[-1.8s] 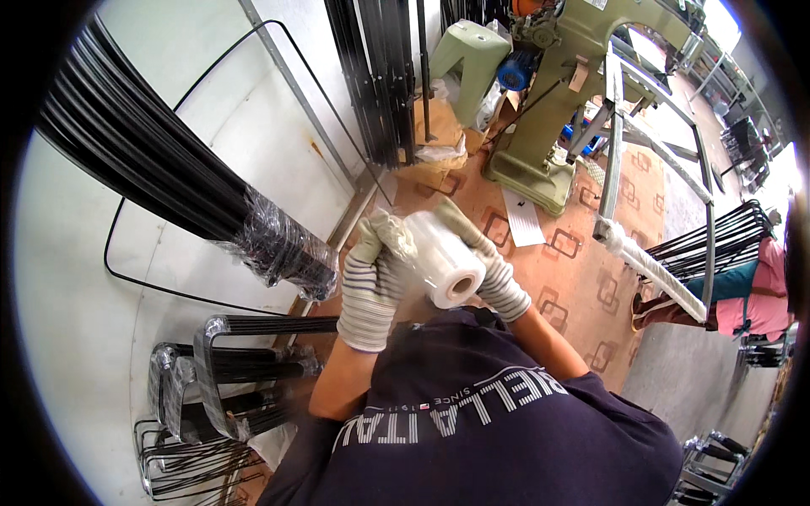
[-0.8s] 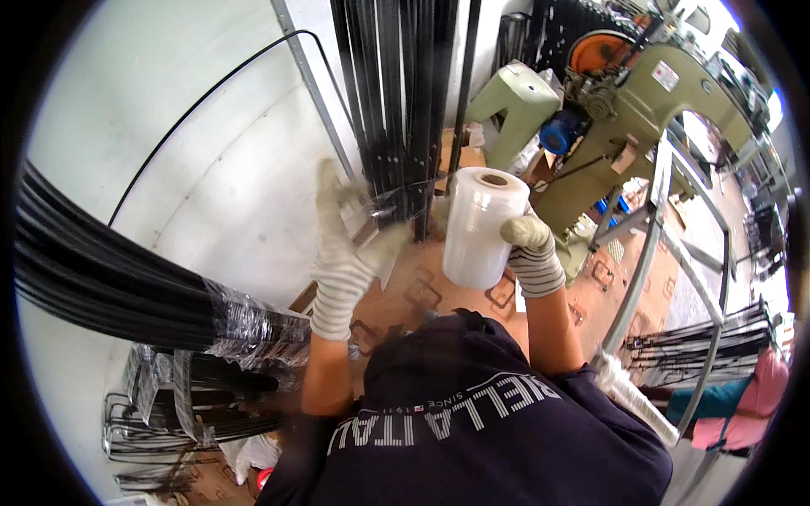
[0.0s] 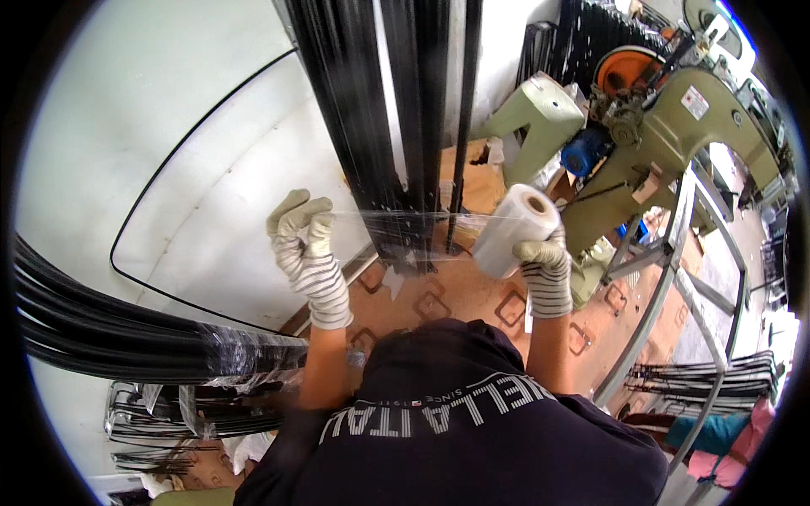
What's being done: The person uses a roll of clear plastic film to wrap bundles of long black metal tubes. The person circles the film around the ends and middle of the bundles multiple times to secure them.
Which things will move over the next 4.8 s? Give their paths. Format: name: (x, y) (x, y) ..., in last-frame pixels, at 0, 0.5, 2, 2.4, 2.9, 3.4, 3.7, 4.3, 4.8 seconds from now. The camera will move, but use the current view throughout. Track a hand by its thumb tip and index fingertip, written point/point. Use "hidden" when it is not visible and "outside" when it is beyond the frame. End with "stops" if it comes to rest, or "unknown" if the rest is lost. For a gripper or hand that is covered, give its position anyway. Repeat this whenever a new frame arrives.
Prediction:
roll of clear plastic film: (515, 230) hidden (424, 145) (430, 134) (355, 223) (506, 253) (513, 230) (501, 244) (539, 219)
bundle of long black metal tubes: (386, 114) (386, 114) (508, 73) (521, 58) (502, 57) (470, 148) (470, 148) (470, 148) (425, 79)
left hand: (328, 207)/(323, 204) (334, 145)/(353, 139) (414, 156)/(413, 154) (429, 151)/(425, 143) (321, 233)/(380, 191) (509, 297)/(498, 228) (531, 270)/(488, 226) (490, 167)/(360, 106) (448, 159)/(354, 90)
right hand: (523, 247)/(522, 197) (421, 106)/(417, 83) (471, 197)/(426, 202) (455, 196)/(461, 186) (452, 196)/(458, 183) (408, 169)/(388, 155) (539, 248)/(557, 173) (503, 267)/(496, 206) (525, 239)/(532, 187)

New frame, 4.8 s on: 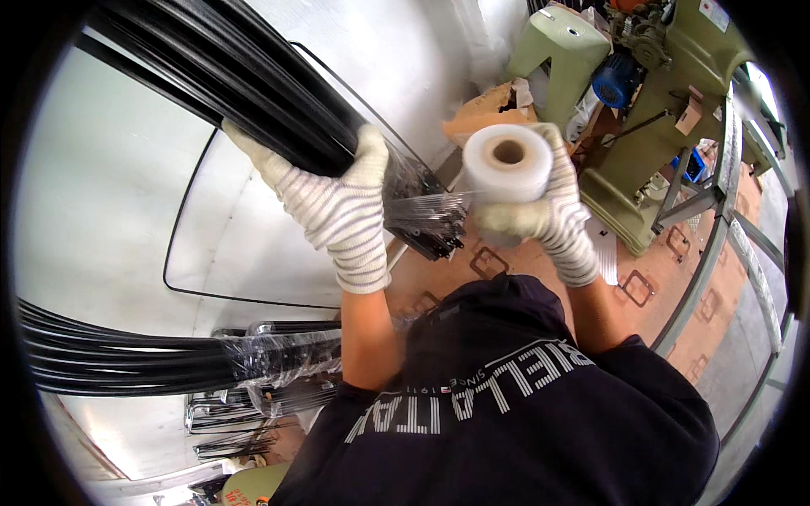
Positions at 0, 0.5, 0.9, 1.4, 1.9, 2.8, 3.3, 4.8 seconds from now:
roll of clear plastic film: (508, 175) (443, 216) (406, 241) (373, 263) (469, 273) (373, 162) (363, 265) (457, 146)
bundle of long black metal tubes: (259, 89) (234, 91) (302, 144) (302, 144) (302, 144) (302, 144) (302, 144) (319, 128)
left hand: (373, 133)/(237, 116) (324, 171)/(242, 165) (325, 193)/(322, 174) (382, 285)/(359, 239) (358, 215)/(367, 190) (361, 197)/(366, 184) (374, 290)/(344, 237) (401, 225)/(388, 191)
right hand: (479, 207)/(501, 133) (324, 157)/(302, 138) (343, 146)/(329, 149) (407, 293)/(395, 236) (455, 325)/(466, 243) (381, 184)/(383, 152) (408, 165)/(406, 166) (446, 175)/(451, 145)

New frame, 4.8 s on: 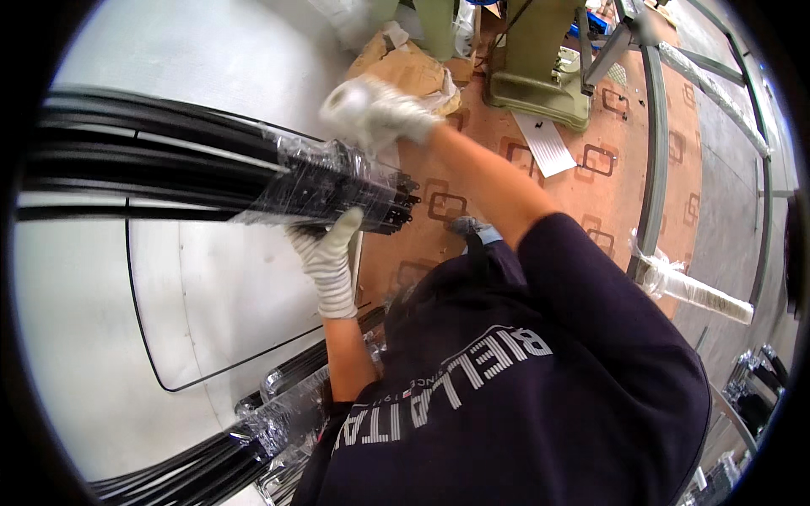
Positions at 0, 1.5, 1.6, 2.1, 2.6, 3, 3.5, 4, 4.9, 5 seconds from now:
roll of clear plastic film: (351, 108) (394, 257) (400, 259) (429, 253) (449, 120) (431, 166) (410, 220) (392, 267) (476, 244) (497, 218)
bundle of long black metal tubes: (190, 158) (224, 157) (224, 157) (224, 157) (207, 157) (216, 183) stops
left hand: (328, 208)/(302, 185) (390, 284)/(387, 252) (385, 278)/(390, 250) (403, 254)/(395, 235) (327, 171)/(342, 160) (335, 235)/(334, 223) (336, 231)/(326, 223) (401, 267)/(382, 252) (347, 235)/(348, 228) (353, 211)/(355, 204)
right hand: (353, 139)/(344, 110) (412, 303)/(388, 238) (418, 300)/(390, 236) (442, 278)/(416, 224) (448, 135)/(436, 100) (361, 204)/(340, 193) (328, 208)/(319, 207) (425, 218)/(415, 205) (476, 269)/(469, 214) (490, 236)/(490, 186)

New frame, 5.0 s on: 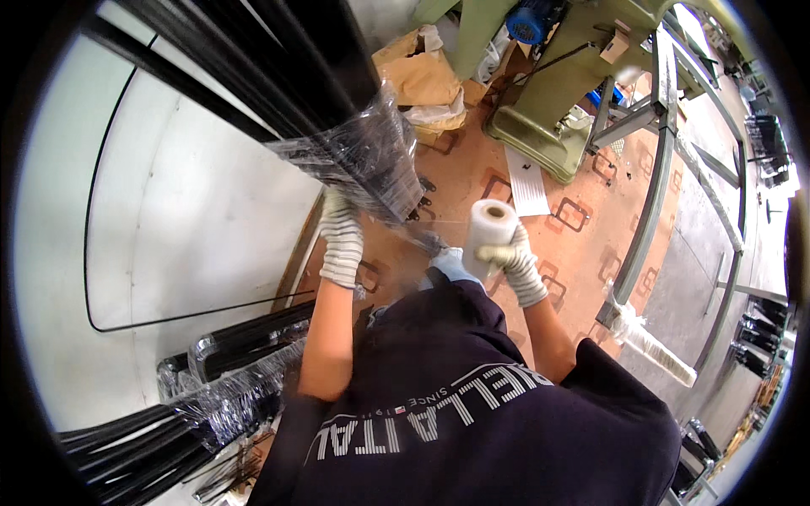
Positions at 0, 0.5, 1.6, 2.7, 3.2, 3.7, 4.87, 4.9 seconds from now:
roll of clear plastic film: (489, 237) (350, 155) (352, 243) (415, 255) (473, 239) hidden hidden hidden
bundle of long black metal tubes: (285, 82) (285, 82) (285, 82) (285, 82) (377, 64) (225, 82) stops
left hand: (345, 187)/(347, 182) (331, 218)/(336, 208) (342, 256)/(331, 236) (422, 278)/(398, 234) (369, 184)/(380, 174) (365, 191)/(380, 180) (335, 171)/(348, 161) (329, 172)/(344, 161)
right hand: (480, 251)/(488, 206) (369, 182)/(334, 158) (368, 174)/(365, 176) (411, 280)/(412, 236) (470, 257)/(467, 214) (413, 160)/(403, 151) (371, 157)/(359, 173) (370, 155)/(358, 170)

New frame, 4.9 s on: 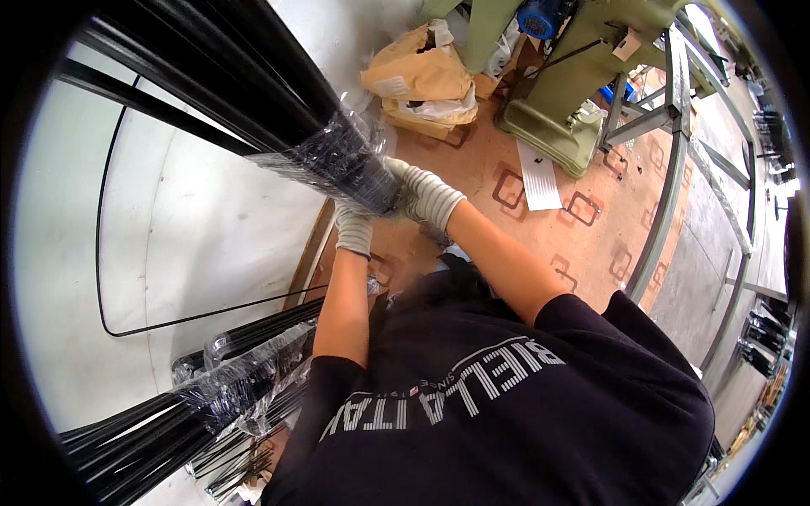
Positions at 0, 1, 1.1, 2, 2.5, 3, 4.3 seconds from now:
roll of clear plastic film: hidden (364, 197) (361, 201) (330, 223) (327, 226) (319, 207) (356, 142)
bundle of long black metal tubes: (234, 89) (368, 34) (365, 34) (270, 79) (202, 121) (229, 119) (177, 132)
left hand: (345, 172)/(359, 160) (344, 190)/(365, 167) (342, 195)/(366, 171) (295, 222)/(323, 202) (298, 220)/(315, 210) (299, 214)/(323, 199) (354, 197)/(346, 181)
right hand: (388, 158)/(375, 172) (406, 159)/(387, 186) (406, 162)/(389, 179) (354, 149)/(353, 152) (342, 151)/(340, 161) (341, 150)/(338, 163) (352, 145)/(358, 144)

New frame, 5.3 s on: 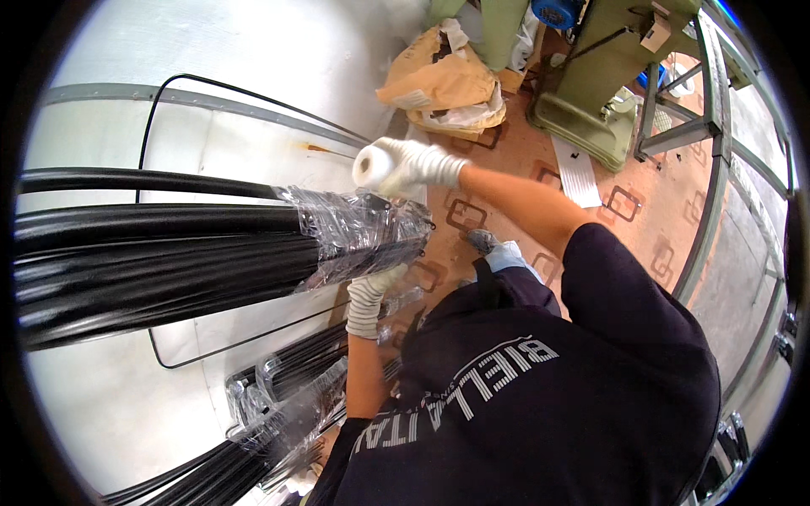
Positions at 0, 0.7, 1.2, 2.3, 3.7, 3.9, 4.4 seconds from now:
roll of clear plastic film: (376, 168) (464, 235) (449, 266) (337, 236) (450, 229) (449, 240) (384, 357)
bundle of long black metal tubes: (196, 253) (227, 206) (246, 264) (246, 264) (163, 207) (163, 229) (185, 319)
left hand: (399, 255)/(400, 236) (397, 258)/(413, 225) (434, 273)/(405, 253) (364, 238)/(325, 241) (374, 220)/(379, 191) (399, 225)/(356, 199) (411, 244)/(348, 232)
right hand: (383, 183)/(376, 159) (491, 246)/(458, 219) (471, 285)/(454, 242) (398, 192)/(389, 182) (480, 222)/(429, 196) (476, 234)/(423, 216) (408, 404)/(356, 338)

